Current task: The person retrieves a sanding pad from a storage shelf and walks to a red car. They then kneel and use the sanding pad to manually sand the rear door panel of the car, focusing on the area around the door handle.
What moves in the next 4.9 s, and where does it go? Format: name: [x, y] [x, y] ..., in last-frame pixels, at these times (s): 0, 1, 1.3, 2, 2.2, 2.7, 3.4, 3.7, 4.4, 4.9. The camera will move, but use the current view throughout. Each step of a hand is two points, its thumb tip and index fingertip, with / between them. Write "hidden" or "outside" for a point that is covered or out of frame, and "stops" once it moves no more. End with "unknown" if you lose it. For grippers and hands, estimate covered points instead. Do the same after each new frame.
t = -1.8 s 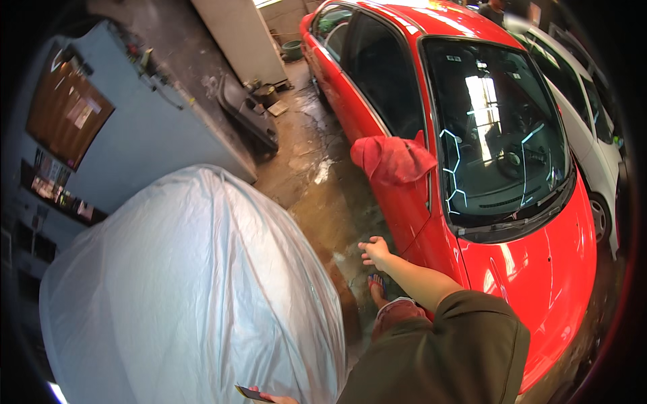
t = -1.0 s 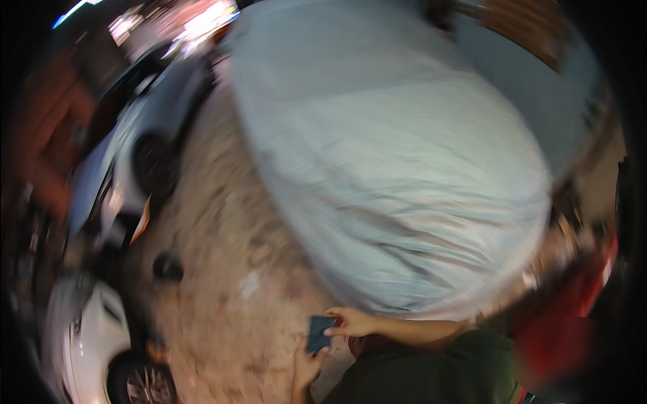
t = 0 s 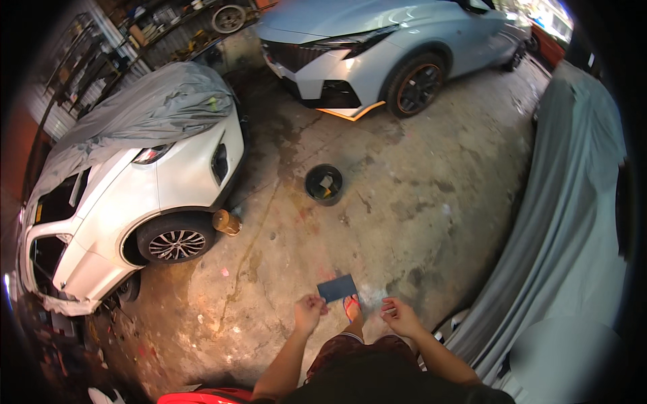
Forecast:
dark rectangular sanding pad: [337, 288] [418, 230] stops
black plastic bucket: [323, 184] [323, 184] [325, 186] [366, 167] [395, 143] [464, 94] [518, 75] [526, 69] [536, 63] [536, 57]
left hand: [321, 299]/[322, 298] [311, 207]/[304, 213] [310, 202]/[307, 204] [345, 172]/[339, 175] [371, 141]/[365, 142] [444, 84]/[440, 88] [506, 65]/[504, 66] [516, 59]/[512, 63] [529, 55]/[528, 58] [529, 49]/[527, 51]
right hand: [381, 315]/[384, 301] [364, 189]/[367, 189] [345, 183]/[350, 181] [388, 168]/[391, 172] [417, 151]/[421, 155] [483, 102]/[486, 108] [532, 84]/[534, 86] [537, 75]/[539, 77] [546, 68]/[547, 71] [543, 60]/[544, 62]

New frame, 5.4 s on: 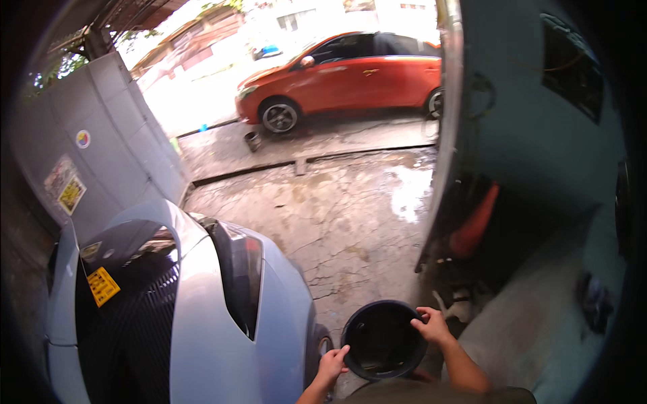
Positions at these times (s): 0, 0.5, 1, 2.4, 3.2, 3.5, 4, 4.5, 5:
dark rectangular sanding pad: [374, 347] [374, 347] [374, 347] [374, 347] [377, 126] [380, 134] [379, 129] hidden hidden
black plastic bucket: [384, 340] [358, 217] [344, 143] [362, 109] [379, 114] stops
left hand: [346, 346]/[348, 355] [330, 240]/[335, 249] [321, 152]/[323, 158] [350, 116]/[350, 119] [373, 118]/[372, 116] [371, 113]/[372, 112] [375, 131]/[376, 134] [372, 82]/[377, 78] [370, 74]/[374, 70]
right hand: [413, 322]/[418, 310] [380, 209]/[384, 205] [364, 150]/[369, 150] [374, 118]/[372, 118] [376, 125]/[380, 125] [379, 132]/[383, 135] [379, 128]/[380, 127] [374, 130]/[376, 133] [372, 124]/[376, 123]

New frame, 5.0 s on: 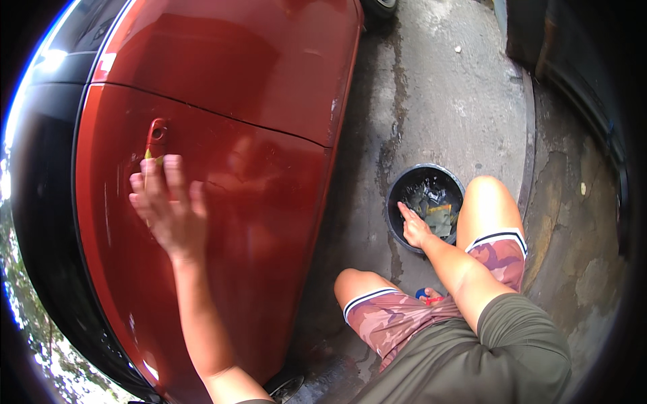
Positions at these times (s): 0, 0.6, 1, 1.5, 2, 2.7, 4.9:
dark rectangular sanding pad: hidden [402, 222] [373, 226] [309, 233] [203, 242] [221, 254] [203, 246]
left hand: [196, 181]/[171, 156] [168, 159]/[146, 180] [179, 163]/[151, 178] [162, 184]/[143, 202] [132, 182]/[127, 206] [126, 233]/[119, 231] [138, 187]/[131, 191]
right hand: [406, 224]/[401, 203] [401, 229]/[402, 216] [413, 216]/[410, 207] [303, 210]/[295, 175] [217, 269]/[188, 247] [234, 275]/[214, 255] [212, 277]/[198, 235]

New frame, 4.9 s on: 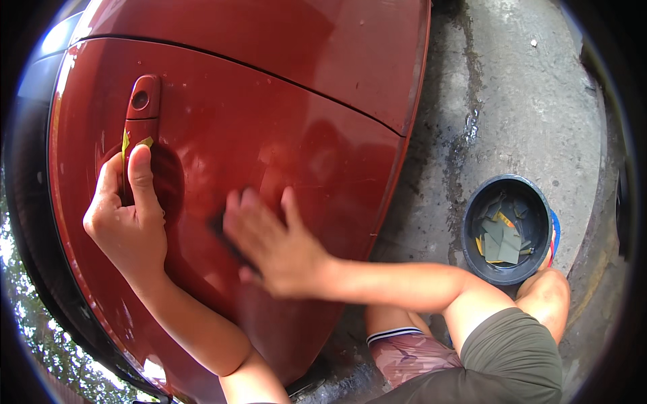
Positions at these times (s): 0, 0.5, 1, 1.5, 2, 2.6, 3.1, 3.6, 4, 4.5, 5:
dark rectangular sanding pad: [235, 232] [234, 198] [231, 238] [232, 191] [225, 227] [246, 199] [247, 183] [251, 192] [344, 100] [417, 107] [500, 221]
left hand: [140, 145]/[135, 151] [143, 147]/[136, 152] [145, 140]/[139, 143] [142, 144]/[137, 146] [146, 139]/[139, 143] [144, 136]/[136, 136] [145, 134]/[134, 136] [148, 131]/[137, 139] [156, 129]/[124, 111] [299, 240]/[278, 179] [310, 213]/[301, 156]
right hand: [242, 272]/[229, 217] [242, 236]/[229, 175] [240, 274]/[224, 219] [238, 230]/[230, 165] [233, 266]/[219, 205] [247, 245]/[238, 181] [249, 240]/[240, 178] [252, 239]/[243, 178] [328, 135]/[353, 70] [429, 112]/[412, 64] [506, 217]/[493, 206]

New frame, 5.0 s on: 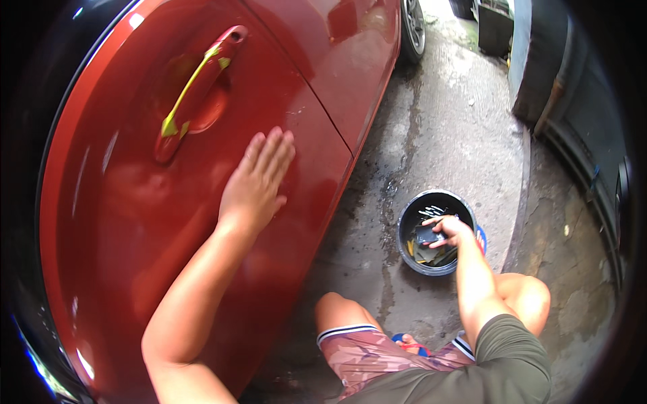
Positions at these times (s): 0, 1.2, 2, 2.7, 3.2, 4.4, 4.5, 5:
dark rectangular sanding pad: [430, 235] hidden hidden hidden hidden [254, 176] [254, 172] [259, 189]
left hand: [284, 198]/[292, 146] [93, 115]/[76, 110] [93, 125]/[74, 118] [88, 130]/[68, 123] [93, 130]/[74, 123] [94, 133]/[76, 127] [99, 131]/[79, 123] [189, 217]/[172, 149]
right hand: [435, 231]/[422, 224] [250, 102]/[285, 68] [243, 101]/[286, 64] [244, 100]/[288, 67] [239, 133]/[279, 90] [240, 202]/[264, 146] [251, 198]/[259, 161] [311, 180]/[294, 173]

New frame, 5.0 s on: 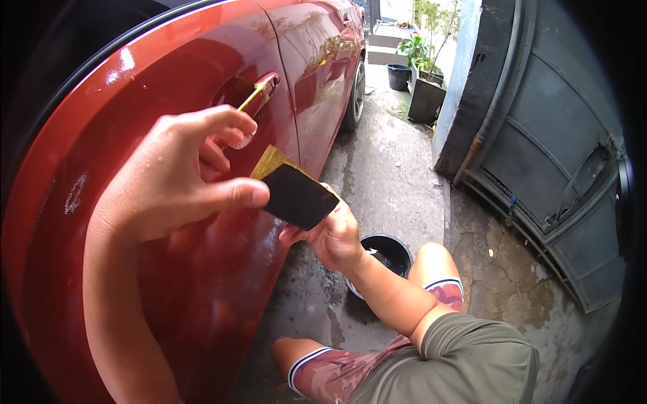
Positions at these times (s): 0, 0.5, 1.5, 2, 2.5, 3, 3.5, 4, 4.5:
dark rectangular sanding pad: [295, 192] [245, 198] [379, 255] [237, 202] [249, 199] [260, 196] hidden hidden hidden
left hand: [255, 195]/[250, 134] [218, 178]/[232, 154] [251, 166]/[248, 139] [244, 161]/[240, 135] [249, 150]/[243, 136] [251, 152]/[245, 140] [254, 153]/[246, 140] [248, 149]/[238, 136] [260, 153]/[253, 137]
right hand: [320, 197]/[302, 193] [261, 248]/[251, 230] [376, 250]/[379, 238] [219, 235]/[231, 179] [254, 157]/[277, 122] [246, 211]/[267, 168] [260, 143]/[287, 123] [213, 215]/[239, 168] [242, 174]/[276, 141]

